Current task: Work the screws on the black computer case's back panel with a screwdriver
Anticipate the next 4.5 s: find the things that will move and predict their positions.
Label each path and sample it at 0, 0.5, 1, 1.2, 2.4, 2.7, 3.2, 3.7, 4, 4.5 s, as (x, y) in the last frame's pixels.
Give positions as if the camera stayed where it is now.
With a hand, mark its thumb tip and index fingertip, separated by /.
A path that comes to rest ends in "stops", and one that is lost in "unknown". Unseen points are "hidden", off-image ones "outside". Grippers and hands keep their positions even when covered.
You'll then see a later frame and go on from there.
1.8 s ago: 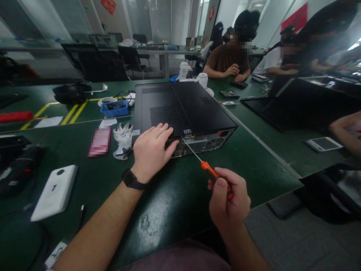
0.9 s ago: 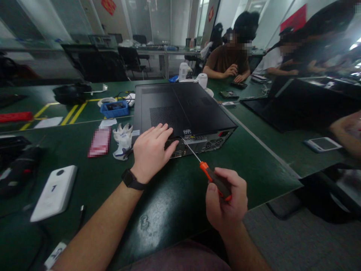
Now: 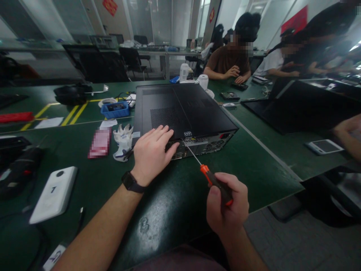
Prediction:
orange and black screwdriver: (208, 172) (209, 172) (208, 172) (210, 171) (209, 171) (209, 171) (209, 172) (208, 173) (208, 172) (211, 165)
right hand: (213, 186)/(215, 175) (215, 187)/(220, 174) (215, 187)/(219, 175) (219, 185)/(218, 175) (217, 183)/(217, 174) (215, 185)/(216, 175) (217, 183)/(216, 172) (213, 185)/(214, 174) (216, 184)/(216, 172) (220, 171)/(218, 166)

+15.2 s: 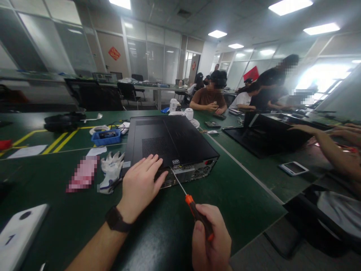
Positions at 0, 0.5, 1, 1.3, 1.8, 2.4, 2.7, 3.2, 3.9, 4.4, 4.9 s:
right hand: (200, 221)/(196, 210) (196, 217)/(195, 206) (196, 218)/(196, 206) (197, 222)/(197, 206) (196, 219)/(195, 206) (198, 216)/(197, 203) (198, 216)/(196, 204) (199, 218)/(199, 205) (194, 215)/(201, 207) (198, 216)/(202, 206) (202, 215)/(201, 204)

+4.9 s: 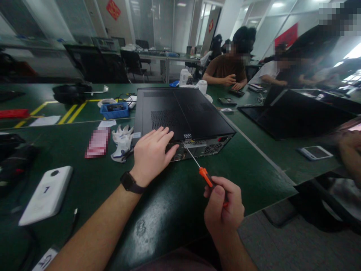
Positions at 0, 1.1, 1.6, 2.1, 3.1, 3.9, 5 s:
right hand: (214, 187)/(214, 177) (208, 191)/(212, 179) (211, 189)/(215, 178) (211, 189)/(213, 178) (213, 186)/(213, 177) (210, 187)/(212, 178) (210, 189)/(214, 177)

